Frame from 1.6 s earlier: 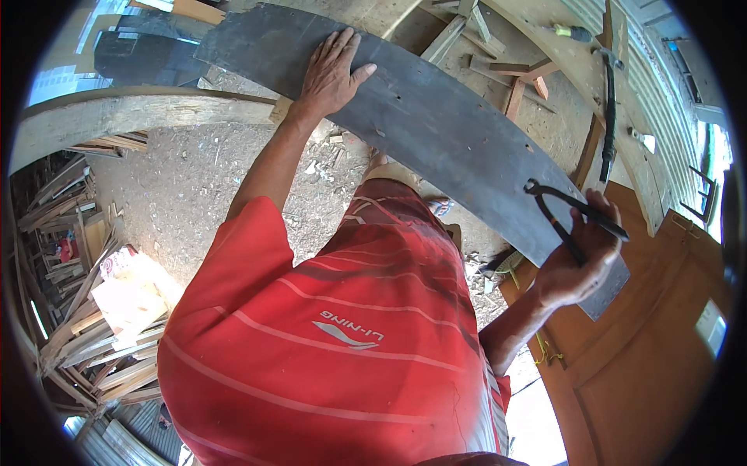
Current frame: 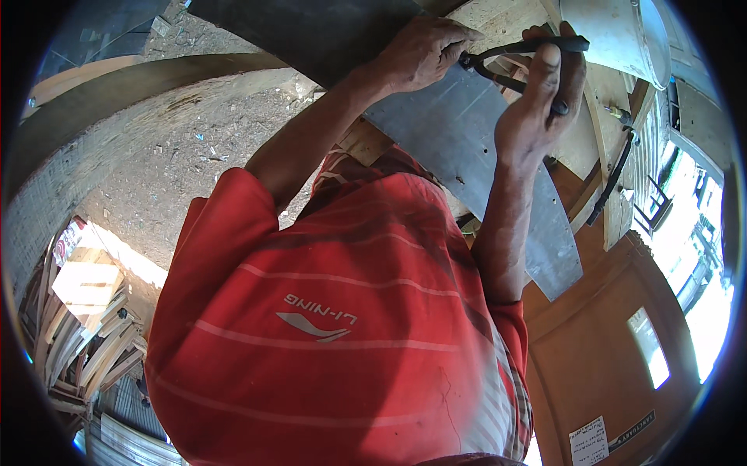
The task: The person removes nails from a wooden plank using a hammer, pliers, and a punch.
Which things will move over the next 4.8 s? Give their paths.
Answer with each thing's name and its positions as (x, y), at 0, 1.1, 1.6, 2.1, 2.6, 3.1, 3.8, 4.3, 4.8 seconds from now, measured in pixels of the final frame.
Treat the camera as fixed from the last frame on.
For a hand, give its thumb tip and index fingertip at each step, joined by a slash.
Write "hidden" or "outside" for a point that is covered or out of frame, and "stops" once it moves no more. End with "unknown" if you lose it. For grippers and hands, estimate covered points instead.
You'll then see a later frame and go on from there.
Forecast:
long dark wooden plank: (414, 99) (464, 132) (482, 160) (493, 184) (481, 158) (480, 153) (504, 167) (460, 137) (459, 143)
black pincer pliers: (511, 64) (544, 223) (532, 252) (537, 259) (512, 218) (508, 194) (469, 130) (488, 157) (448, 126)
left hand: (465, 45)/(476, 36) (476, 101)/(486, 93) (449, 176)/(457, 173) (457, 207)/(477, 185) (430, 169)/(443, 147) (429, 170)/(447, 145) (427, 164)/(439, 122) (428, 171)/(439, 129) (418, 165)/(422, 124)
right hand: (555, 50)/(555, 30) (601, 258)/(580, 229) (565, 272)/(550, 247) (560, 273)/(555, 239) (552, 234)/(553, 187) (551, 165)/(520, 164) (468, 53)/(447, 73) (514, 98)/(482, 117) (439, 54)/(439, 75)

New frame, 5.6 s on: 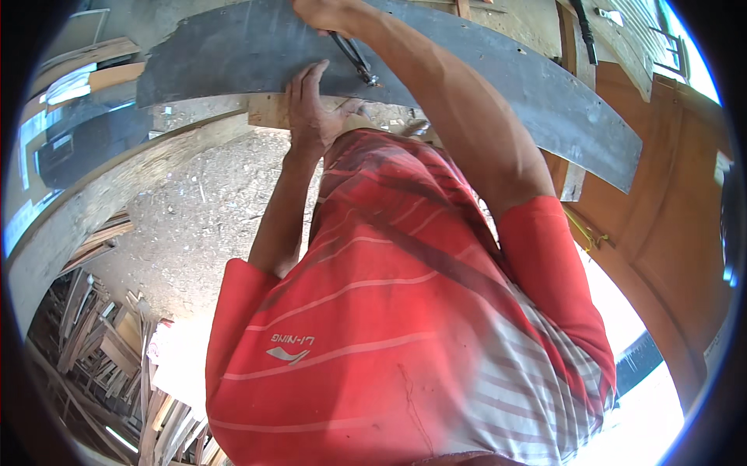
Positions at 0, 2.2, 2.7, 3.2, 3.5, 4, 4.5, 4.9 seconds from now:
long dark wooden plank: (414, 58) (452, 75) (446, 76) (454, 86) (471, 92) (446, 128) (433, 132) (435, 101)
black pincer pliers: (349, 51) (582, 201) (538, 178) (522, 152) (521, 150) (519, 226) (530, 221) (539, 227)
left hand: (354, 102)/(327, 63) (471, 38)/(455, 15) (456, 37)/(428, 7) (456, 44)/(427, 30) (479, 57)/(442, 33) (412, 154)/(467, 132) (397, 156)/(439, 143) (401, 130)/(449, 118)
right hand: (271, 12)/(293, 17) (606, 203)/(588, 186) (538, 170)/(525, 177) (524, 142)/(511, 151) (521, 140)/(513, 142) (539, 215)/(527, 203) (551, 208)/(539, 205) (557, 203)/(541, 208)

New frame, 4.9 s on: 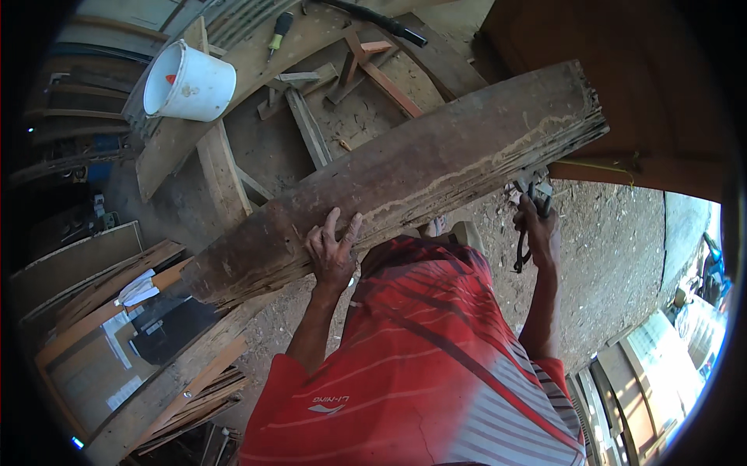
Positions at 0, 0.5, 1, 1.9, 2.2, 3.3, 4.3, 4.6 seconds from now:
long dark wooden plank: (391, 181) (350, 197) (400, 192) stops
black pincer pliers: (525, 233) (393, 161) (248, 49) hidden hidden hidden hidden hidden
black claw hammer: (373, 17) (373, 17) (356, 8) (597, 161) (567, 207) (571, 229) (552, 223) (546, 222)
black and yellow screwdriver (punch): (278, 36) (278, 36) (278, 36) (383, 98) (427, 132) (466, 144) (485, 154) (488, 166)
left hand: (342, 246)/(359, 216) (370, 209)/(340, 148) (257, 67)/(237, 53) (307, 35)/(311, 17) (437, 138)/(433, 112) (491, 158)/(479, 141) (502, 176)/(497, 157) (506, 189)/(501, 165)
right hand: (523, 197)/(520, 211) (433, 109)/(400, 120) (398, 37)/(408, 13) (541, 192)/(535, 191) (541, 221)/(538, 225) (549, 249)/(546, 252) (532, 250)/(534, 258) (534, 258)/(540, 259)

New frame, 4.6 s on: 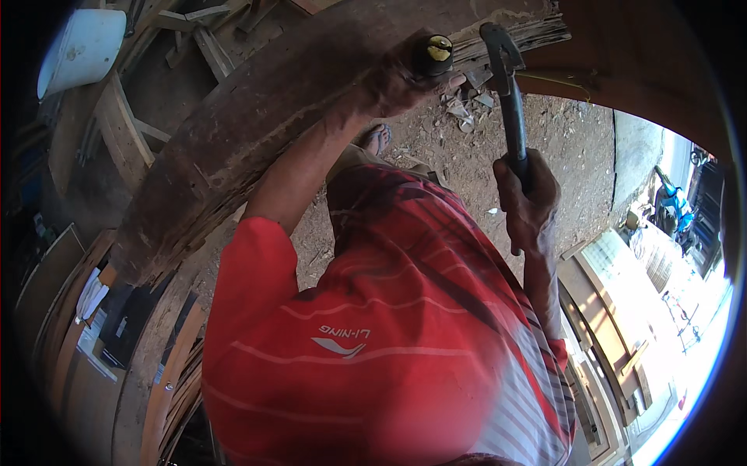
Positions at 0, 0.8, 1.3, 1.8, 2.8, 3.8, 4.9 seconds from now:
long dark wooden plank: (309, 91) (309, 91) (309, 91) (309, 91) (309, 91) (349, 50) (175, 86)
black claw hammer: (514, 122) (583, 142) (503, 153) (510, 148) (514, 118) (501, 129) outside
black and yellow screwdriver (punch): (433, 56) (372, 19) (398, 38) (408, 37) (363, 62) (256, 95) outside
left hand: (458, 83)/(450, 56) (404, 26)/(400, 21) (431, 55)/(423, 50) (439, 54)/(431, 48) (389, 48)/(382, 55) (278, 122)/(275, 69) (268, 24)/outside
right hand: (502, 165)/(508, 167) (546, 167)/(548, 171) (498, 185)/(503, 190) (502, 183)/(509, 187) (486, 146)/(492, 157) (498, 170)/(499, 178) outside

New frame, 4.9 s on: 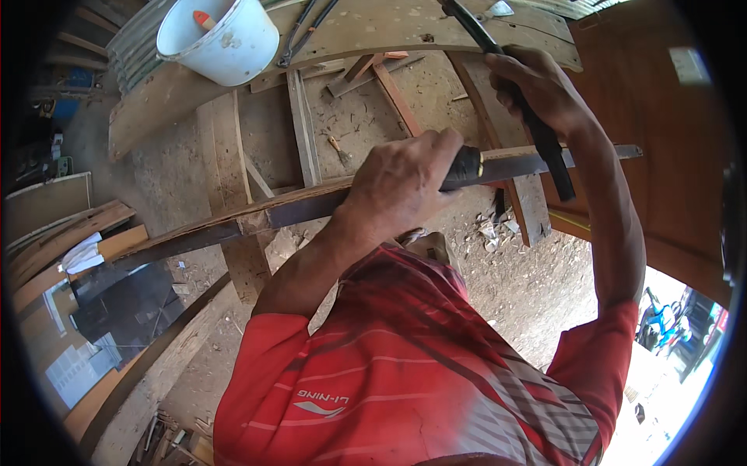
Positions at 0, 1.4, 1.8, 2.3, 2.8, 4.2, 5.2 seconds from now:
long dark wooden plank: (368, 192) (349, 186) (392, 183) (417, 179) (436, 176) (461, 152) (432, 168)
black pincer pliers: (306, 29) (296, 46) (593, 181) (501, 296) (539, 293) (526, 236) (455, 243)
black claw hammer: (508, 76) (430, 35) stops
black and yellow screwdriver (punch): (460, 167) (473, 174) (442, 155) (428, 116) (428, 132) (421, 122) (438, 124)
left hand: (456, 187)/(447, 150) (455, 185)/(459, 158) (439, 178)/(434, 136) (435, 159)/(429, 93) (435, 176)/(428, 117) (437, 163)/(423, 110) (460, 172)/(429, 109)
right hand: (494, 61)/(499, 86) (323, 46)/(321, 30) (526, 108)/(522, 88) (488, 287)/(481, 266) (507, 254)/(495, 219) (441, 193)/(426, 204) (412, 205)/(394, 210)

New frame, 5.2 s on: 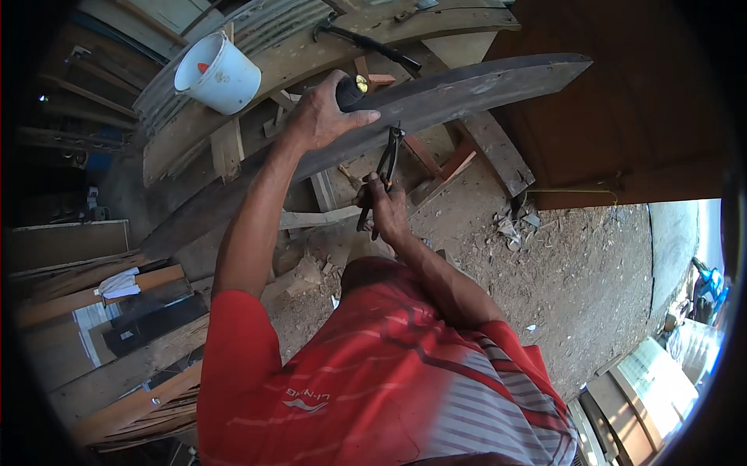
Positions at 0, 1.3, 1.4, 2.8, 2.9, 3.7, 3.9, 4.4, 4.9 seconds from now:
long dark wooden plank: (362, 126) (286, 164) (286, 164) (286, 164) (286, 164) (316, 144) (312, 149) (273, 166) (246, 174)
black pincer pliers: (385, 172) (354, 161) (362, 162) (357, 165) (356, 164) (361, 134) (364, 147) (357, 214) (240, 177)
black and yellow screwdriver (punch): (351, 90) (325, 82) (324, 77) hidden hidden hidden hidden hidden hidden
left hand: (377, 117)/(348, 85) (334, 88)/(319, 79) (326, 81)/(315, 73) (284, 93)/(284, 72) (280, 105)/(282, 85) (280, 140)/(278, 132) (262, 165)/(246, 126) (200, 197)/(187, 182) (203, 188)/(191, 164)
right hand: (372, 174)/(363, 187) (345, 174)/(351, 193) (349, 179)/(357, 197) (340, 180)/(347, 198) (343, 181)/(349, 199) (358, 146)/(361, 166) (368, 168)/(374, 184) (352, 228)/(352, 221) (237, 192)/(246, 190)

